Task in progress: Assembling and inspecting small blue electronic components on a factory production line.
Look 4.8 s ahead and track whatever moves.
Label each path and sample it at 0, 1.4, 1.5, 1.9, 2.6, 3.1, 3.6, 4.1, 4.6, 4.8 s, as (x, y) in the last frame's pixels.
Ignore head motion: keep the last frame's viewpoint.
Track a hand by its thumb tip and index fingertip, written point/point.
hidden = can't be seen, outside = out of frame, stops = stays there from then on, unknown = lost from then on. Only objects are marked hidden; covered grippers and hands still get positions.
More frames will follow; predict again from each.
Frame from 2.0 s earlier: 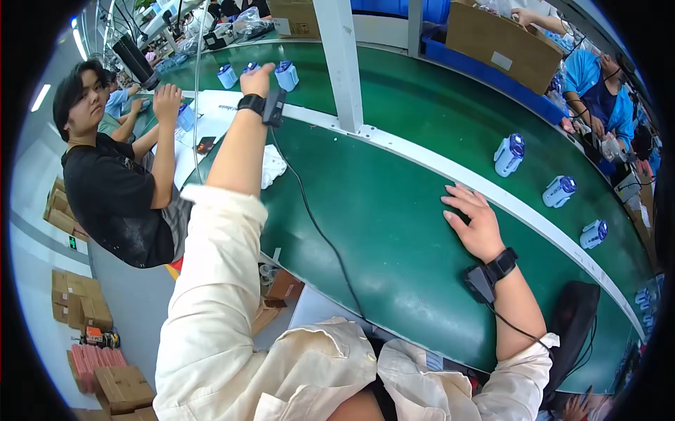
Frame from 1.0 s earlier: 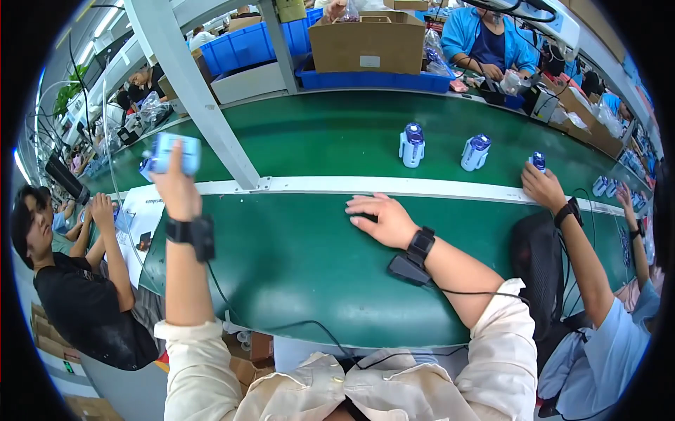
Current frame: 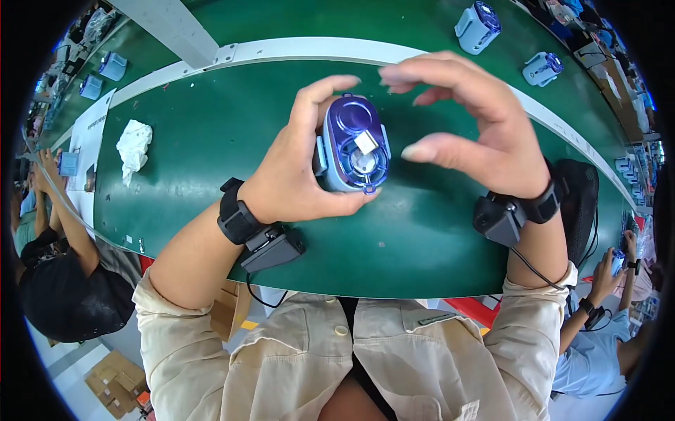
light blue device with purple top: (352, 146) (334, 113) (334, 114) (335, 108) (358, 124) (357, 139) (381, 134) (391, 136) (376, 137) (371, 137)
left hand: (365, 190)/(352, 81) (365, 146)/(306, 83) (362, 144)/(303, 81) (362, 135)/(306, 73) (381, 166)/(335, 88) (366, 179)/(366, 97) (379, 171)/(369, 94) (383, 172)/(371, 100) (377, 178)/(365, 99) (375, 176)/(363, 96)
right hand: (401, 158)/(381, 76) (378, 111)/(379, 105) (379, 111)/(379, 107) (378, 95)/(369, 95) (394, 87)/(375, 75) (386, 111)/(378, 86) (403, 114)/(379, 94) (417, 118)/(398, 94) (397, 117)/(389, 101) (389, 114)/(382, 101)

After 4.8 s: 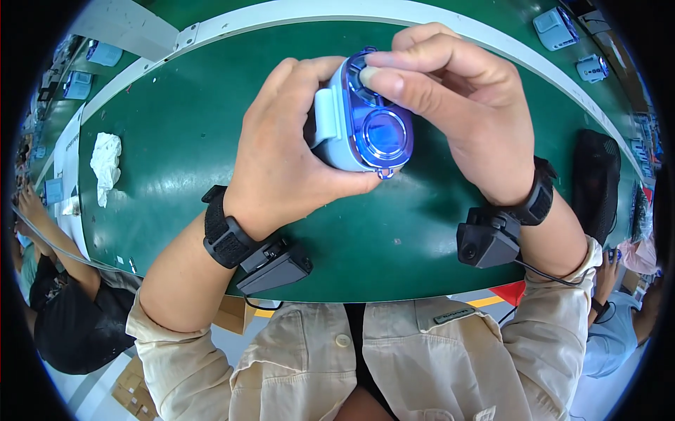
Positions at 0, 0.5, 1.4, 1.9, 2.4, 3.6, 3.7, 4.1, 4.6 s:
light blue device with purple top: (364, 116) (367, 123) (355, 131) (355, 135) (353, 126) hidden outside outside outside
left hand: (374, 164)/(349, 64) (373, 168)/(346, 74) (372, 160)/(343, 78) (375, 162)/(343, 84) (372, 161)/(337, 75) (363, 119)/(278, 21) (362, 110)/(286, 9) (511, 136)/(594, 126) (546, 336)/(576, 338)
right hand: (387, 86)/(376, 69) (394, 42)/(343, 38) (365, 67)/(306, 67) (358, 87)/(311, 65) (349, 85)/(306, 59) outside outside outside outside

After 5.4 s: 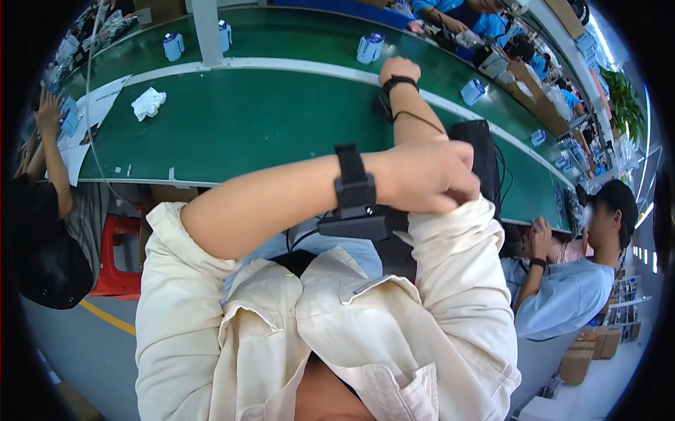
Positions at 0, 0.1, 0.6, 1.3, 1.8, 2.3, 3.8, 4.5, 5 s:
light blue device with purple top: (224, 36) (224, 36) (224, 36) (224, 36) (224, 36) (224, 36) (224, 36) (267, 42) (265, 86)
left hand: (447, 214)/(467, 206) (446, 218)/(462, 210) (415, 248)/(430, 237) (473, 269)/(449, 246) (391, 125)/(403, 105) outside (172, 33)/(178, 38) (250, 77)/(244, 73) (278, 103)/(272, 66)
right hand: (386, 73)/(390, 71) (385, 67)/(389, 64) (438, 48)/(439, 51) (414, 49)/(417, 52) (376, 31)/(368, 34) (200, 120)/(191, 67) (227, 290)/(177, 247) (262, 44)/(286, 22) (283, 100)/(266, 58)

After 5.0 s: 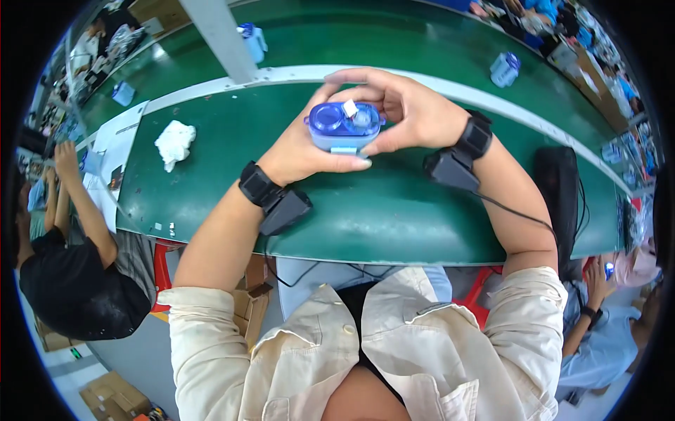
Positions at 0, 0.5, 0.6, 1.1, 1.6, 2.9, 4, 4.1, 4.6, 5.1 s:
light blue device with purple top: (344, 126) (400, 141) (413, 136) (401, 149) (406, 143) (400, 150) (415, 160) stops
left hand: (362, 146)/(340, 80) (396, 177)/(387, 118) (396, 178)/(386, 126) (391, 192)/(383, 128) (383, 182)/(380, 117) (389, 191)/(396, 133) (386, 201)/(395, 146) (385, 201)/(398, 145) (390, 206)/(398, 147) (391, 207)/(401, 142)
right hand: (370, 144)/(333, 74) (432, 157)/(428, 118) (429, 151)/(424, 123) (431, 135)/(423, 129) (439, 114)/(427, 115) (420, 153)/(420, 139) (412, 148)/(398, 118) (402, 158)/(379, 129) (409, 154)/(380, 131) (414, 144)/(380, 126)

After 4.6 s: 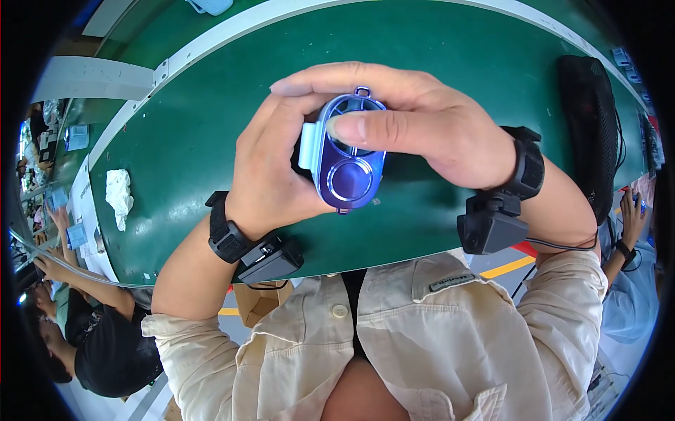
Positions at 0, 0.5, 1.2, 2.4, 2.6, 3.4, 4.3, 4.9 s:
light blue device with purple top: (345, 151) (348, 151) (341, 128) outside stops
light blue device with purple top: (211, 4) hidden hidden (205, 77) (261, 119) (265, 115) (268, 114) (273, 106)
left hand: (358, 175)/(336, 96) (358, 179)/(335, 89) (358, 165)/(331, 82) (300, 90)/(198, 46) (343, 147)/(270, 38) (335, 132)/(268, 64) (317, 107)/(257, 58) (320, 112)/(266, 57)
right hand: (338, 124)/(287, 92) (341, 103)/(287, 84) (339, 87)/(288, 75) (279, 68)/(211, 11) (331, 151)/(227, 33) (342, 58)/(328, 50) (351, 75)/(349, 49) (353, 81)/(347, 36)

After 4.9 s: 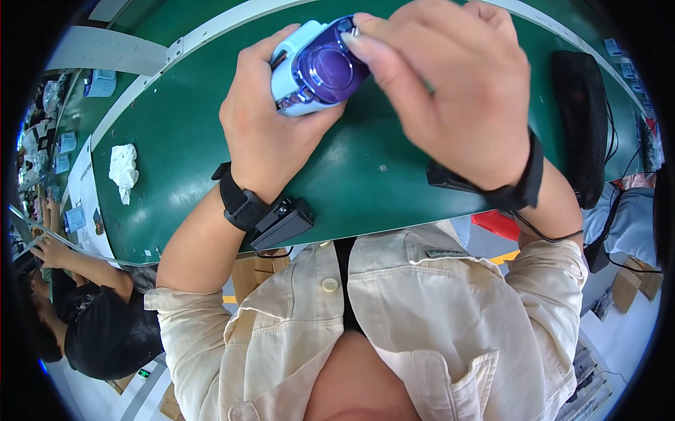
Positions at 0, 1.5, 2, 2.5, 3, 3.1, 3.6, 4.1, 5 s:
light blue device with purple top: (320, 68) (314, 73) (308, 72) outside outside stops
light blue device with purple top: (100, 82) (100, 82) (100, 82) (100, 82) (100, 82) (100, 82) (141, 21) (204, 30) (337, 87)
left hand: (340, 89)/(296, 33) (348, 95)/(283, 40) (348, 93)/(283, 36) (338, 71)/(247, 22) (357, 79)/(325, 34) (357, 82)/(331, 38) (369, 64)/(360, 36) (367, 78)/(334, 37) (357, 128)/(333, 59)
right hand: (382, 59)/(379, 21) (345, 22)/(285, 26) (335, 26)/(277, 29) outside (151, 67)/(135, 65) (123, 117)/(102, 111) (136, 49)/(129, 26) (256, 40)/(137, 16) (370, 62)/(347, 50)

